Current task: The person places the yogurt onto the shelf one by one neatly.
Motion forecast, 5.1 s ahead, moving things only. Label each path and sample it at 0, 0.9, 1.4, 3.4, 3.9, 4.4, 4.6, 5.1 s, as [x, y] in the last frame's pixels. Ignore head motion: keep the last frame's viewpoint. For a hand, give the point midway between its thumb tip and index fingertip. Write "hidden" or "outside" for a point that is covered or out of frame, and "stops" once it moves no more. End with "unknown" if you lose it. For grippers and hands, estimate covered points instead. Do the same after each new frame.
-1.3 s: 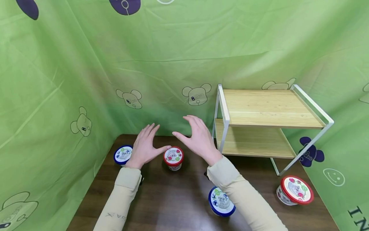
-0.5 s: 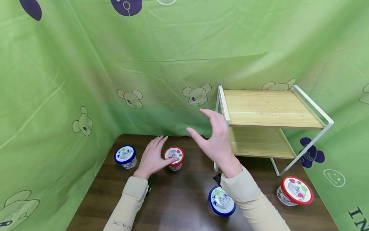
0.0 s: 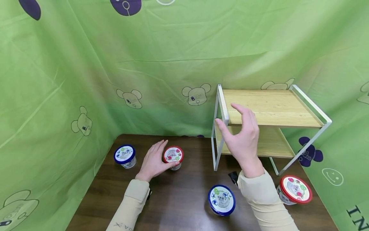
red-lidded yogurt cup: [174, 158] [174, 158] [174, 158] [174, 157] [174, 156] [173, 152] stops
right hand: [229, 111] [294, 107] [316, 111] unknown

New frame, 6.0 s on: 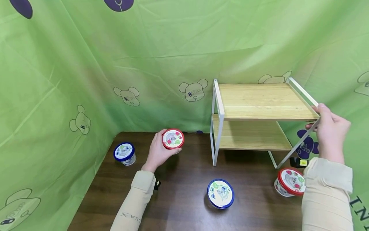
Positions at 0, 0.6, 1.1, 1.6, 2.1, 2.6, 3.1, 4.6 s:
red-lidded yogurt cup: [173, 141] [173, 140] [174, 138] [177, 137] [178, 138] [180, 138] [182, 138] [188, 138]
left hand: [176, 140] [177, 138] [178, 136] [181, 135] [182, 135] [184, 135] [185, 136] [192, 136]

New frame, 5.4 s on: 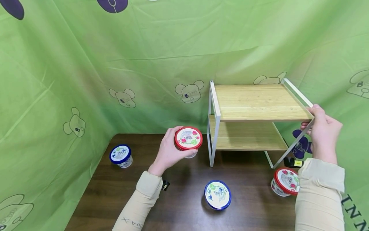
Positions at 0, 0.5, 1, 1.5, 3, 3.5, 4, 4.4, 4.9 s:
red-lidded yogurt cup: [189, 141] [192, 142] [194, 142] [197, 143] [208, 143] [213, 144] [221, 144] [226, 142] [233, 138]
left hand: [193, 139] [197, 140] [199, 141] [202, 142] [214, 143] [219, 144] [227, 144] [232, 142] [239, 138]

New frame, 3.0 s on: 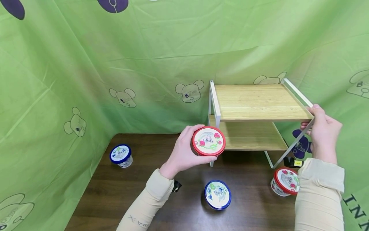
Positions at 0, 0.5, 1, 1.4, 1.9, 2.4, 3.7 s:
red-lidded yogurt cup: [208, 143] [213, 144] [221, 144] [226, 142] [233, 137] [238, 132] [243, 115]
left hand: [214, 142] [219, 143] [227, 144] [232, 142] [239, 137] [242, 131] [246, 114]

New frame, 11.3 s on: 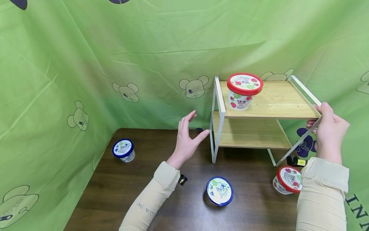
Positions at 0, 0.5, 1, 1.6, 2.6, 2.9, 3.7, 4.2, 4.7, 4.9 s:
left hand: [205, 120] [196, 125] [188, 128] [168, 124] [142, 126] [134, 127] [121, 130] [118, 132] [121, 136] [122, 138]

